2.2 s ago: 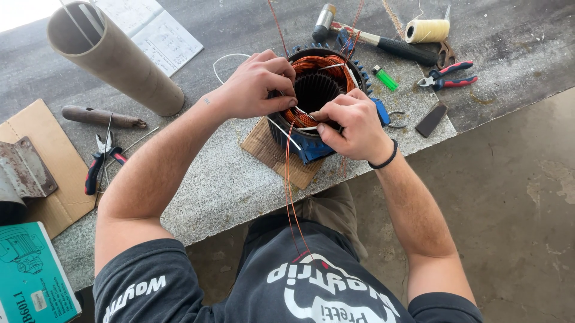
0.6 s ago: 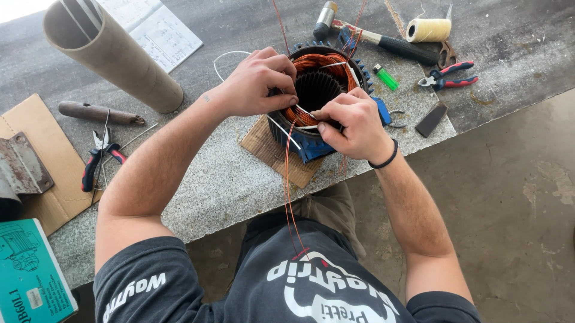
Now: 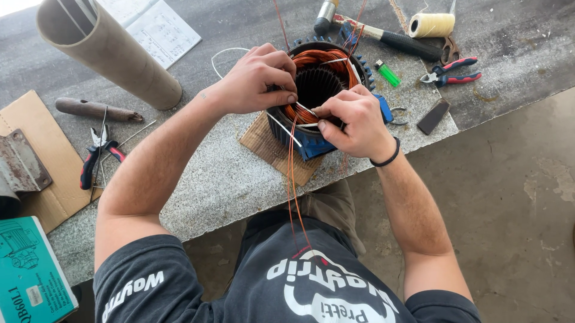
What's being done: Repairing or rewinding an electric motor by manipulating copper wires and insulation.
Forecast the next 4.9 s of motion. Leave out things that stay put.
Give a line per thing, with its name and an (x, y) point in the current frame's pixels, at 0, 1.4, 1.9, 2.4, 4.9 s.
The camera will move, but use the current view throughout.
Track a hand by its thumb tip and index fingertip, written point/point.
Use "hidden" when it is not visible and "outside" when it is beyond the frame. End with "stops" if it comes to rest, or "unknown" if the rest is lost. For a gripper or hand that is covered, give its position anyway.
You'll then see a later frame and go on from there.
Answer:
long white insulation sleeve: (216, 56) (213, 105) (155, 159) hidden (189, 146)
pair of copper lead wires: (291, 181) hidden (352, 52) (330, 85) hidden
left hand: (292, 101)/(289, 93) (165, 159)/(169, 159) outside unknown

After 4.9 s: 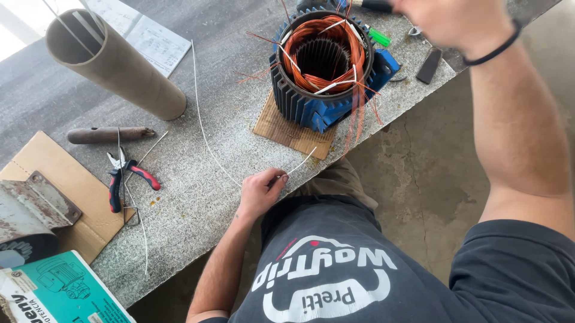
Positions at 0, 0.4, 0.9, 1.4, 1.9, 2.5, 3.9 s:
long white insulation sleeve: (211, 153) (212, 152) (212, 152) (207, 147) (202, 37) (216, 20) (233, 32)
pair of copper lead wires: hidden (349, 87) (362, 92) (373, 42) (351, 74) (364, 54) (352, 118)
left hand: (286, 178)/(283, 174) (287, 177)/(285, 174) (288, 178)/(284, 175) (267, 162)/(265, 157) (297, 40)/(289, 40) (324, 31)/(318, 25) (299, 67)/(297, 63)

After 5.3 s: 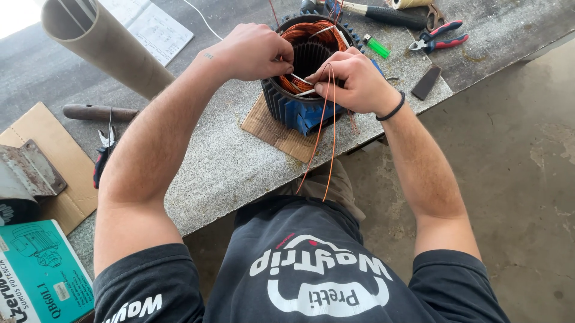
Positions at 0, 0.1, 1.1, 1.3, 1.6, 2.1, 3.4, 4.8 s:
long white insulation sleeve: (217, 36) (218, 36) (216, 38) (216, 38) (217, 38) (215, 37) (217, 37) (185, 140)
pair of copper lead wires: (329, 112) (332, 113) (330, 114) (330, 114) (330, 117) (328, 116) (330, 117) (311, 111)
left hand: (288, 71)/(283, 66) (288, 70)/(283, 66) (286, 71)/(282, 67) (286, 71)/(282, 67) (286, 70)/(283, 67) (286, 70)/(282, 67) (286, 70)/(283, 66) (218, 154)/(217, 153)
right hand: (320, 90)/(314, 83) (320, 90)/(316, 84) (318, 91)/(313, 84) (318, 90)/(312, 84) (319, 91)/(313, 84) (319, 91)/(314, 85) (318, 90)/(313, 83) (384, 130)/(386, 123)

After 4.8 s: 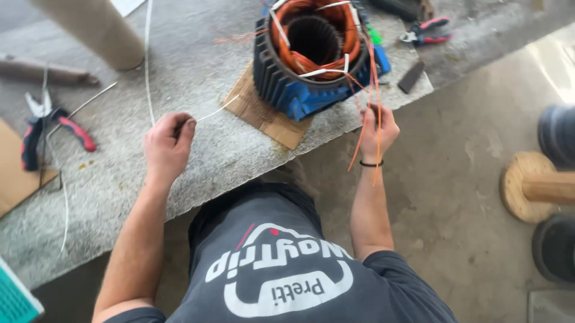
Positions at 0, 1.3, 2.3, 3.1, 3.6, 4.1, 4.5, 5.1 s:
long white insulation sleeve: (149, 99) (151, 66) (177, 116) (148, 91) (131, 84) stops
short white sleeve piece: hidden hidden hidden (222, 125) (156, 121) (229, 152) (262, 161) (264, 162)
red and blue diagonal cutters: (425, 33) (434, 18) (249, 149) (243, 146) (233, 130) (230, 134) (221, 139) (221, 139)
left hand: (191, 120)/(189, 119) (190, 113)/(188, 112) (222, 144)/(221, 141) (218, 148)/(216, 142) (160, 138)/(155, 134) (222, 166)/(216, 162) (242, 173)/(241, 165) (243, 169)/(241, 165)
right hand: (367, 110)/(369, 104) (430, 31)/(439, 8) (255, 157)/(245, 129) (243, 152)/(234, 138) (222, 144)/(224, 119) (220, 155)/(222, 129) (249, 162)/(252, 156) (276, 159)/(278, 153)

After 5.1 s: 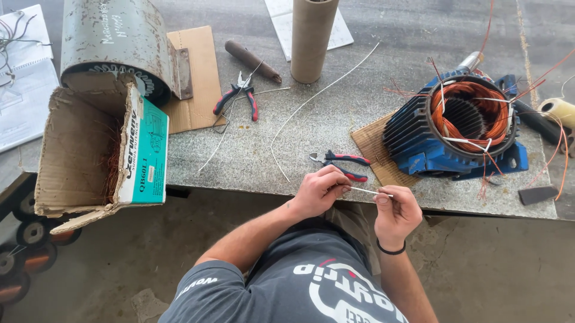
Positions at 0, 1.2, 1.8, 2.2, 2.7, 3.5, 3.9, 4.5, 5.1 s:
short white sleeve piece: (368, 191) (372, 204) (371, 202) (406, 202) (373, 204) (446, 225) (530, 255) outside outside
pair of copper lead wires: (562, 139) (562, 139) (562, 139) (562, 139) (562, 139) outside outside outside hidden
left hand: (348, 188)/(349, 184) (362, 202)/(365, 197) (364, 203)/(359, 201) (342, 193)/(345, 188) (355, 203)/(358, 199) outside outside outside outside
right hand: (380, 193)/(383, 191) (378, 204)/(383, 201) (370, 201)/(376, 200) (411, 201)/(415, 203) (367, 206)/(371, 197) (441, 224)/(440, 220) (526, 254)/(522, 249) outside outside

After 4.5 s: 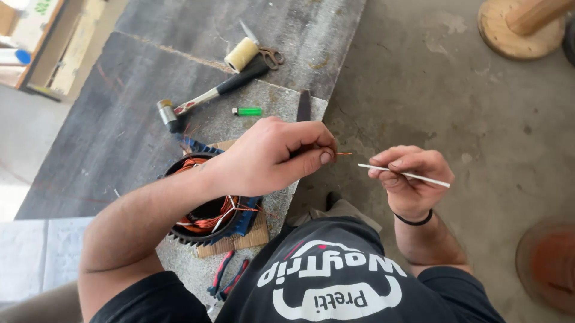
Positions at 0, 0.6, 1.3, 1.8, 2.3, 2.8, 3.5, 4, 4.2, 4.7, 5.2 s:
short white sleeve piece: (404, 175) (336, 168) (283, 179) (341, 167) hidden hidden hidden hidden hidden hidden hidden
pair of copper lead wires: (340, 153) hidden hidden (331, 205) (394, 173) (353, 197) (397, 158) (449, 127) (468, 132) (470, 131) (462, 130)
red and blue diagonal cutters: (228, 276) (228, 276) (228, 276) (228, 276) hidden hidden (288, 259) (421, 168) (400, 152) (397, 156) (394, 158)
left hand: (328, 159)/(330, 153) (318, 143)/(319, 145) (348, 152)/(312, 150) (317, 187)/(312, 163) (359, 157)/(353, 154) (346, 149)/(336, 151) (388, 152)/(384, 146) (411, 139)/(409, 138) (424, 146)/(419, 146) (426, 148)/(420, 145) (423, 149)/(415, 147)
right hand: (388, 174)/(400, 163) (332, 175)/(326, 164) (278, 151)/(281, 148) (358, 173)/(334, 163) (295, 152)/(286, 142) (292, 222)/(287, 217) (304, 262)/(282, 246) (413, 170)/(415, 157) (415, 155)/(415, 131) (414, 156)/(418, 131) (409, 153)/(415, 137)

